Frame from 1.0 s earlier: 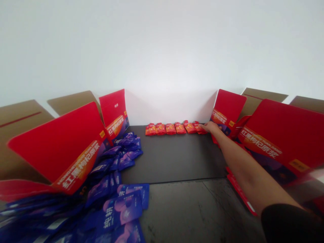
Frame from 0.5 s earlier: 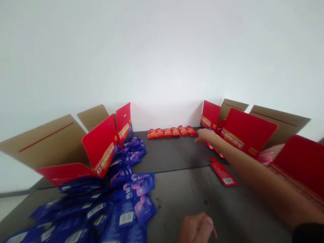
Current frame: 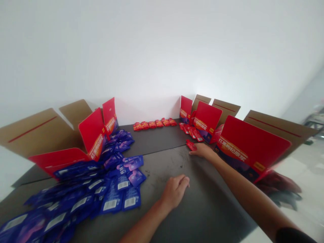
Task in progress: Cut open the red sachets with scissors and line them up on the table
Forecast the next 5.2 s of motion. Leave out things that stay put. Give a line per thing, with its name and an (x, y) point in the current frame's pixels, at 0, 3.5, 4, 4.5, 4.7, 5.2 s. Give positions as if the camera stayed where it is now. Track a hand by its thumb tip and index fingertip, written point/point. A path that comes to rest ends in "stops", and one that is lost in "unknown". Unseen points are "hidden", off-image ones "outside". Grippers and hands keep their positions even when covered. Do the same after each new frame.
red sachet: (191, 146) (191, 146) (191, 146) (191, 146) (192, 140) (194, 131)
right hand: (190, 153)/(193, 148) (138, 138)/(138, 137) (137, 137)/(138, 136) (157, 131)/(158, 128) (186, 135)/(188, 131) (194, 136)/(196, 133)

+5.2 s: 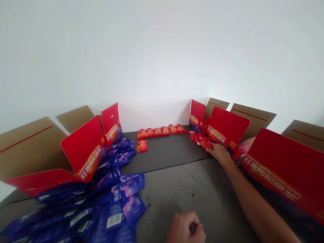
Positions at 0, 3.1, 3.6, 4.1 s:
red sachet: (209, 145) (153, 144) stops
left hand: (199, 231)/(196, 234) (209, 242)/outside (200, 236)/(198, 236) (200, 236)/(197, 236)
right hand: (208, 149)/(210, 145) (150, 149)/(152, 146) (202, 144)/(206, 139) (207, 150)/(209, 146)

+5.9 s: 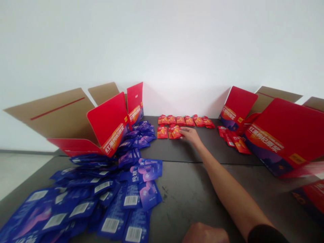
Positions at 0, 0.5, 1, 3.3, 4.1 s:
red sachet: (241, 145) (241, 145) (241, 145) (240, 141) (193, 132)
right hand: (178, 131)/(179, 128) (176, 133)/(177, 129) (177, 132)/(177, 130) (241, 139)/(240, 138) (197, 128)/(194, 128)

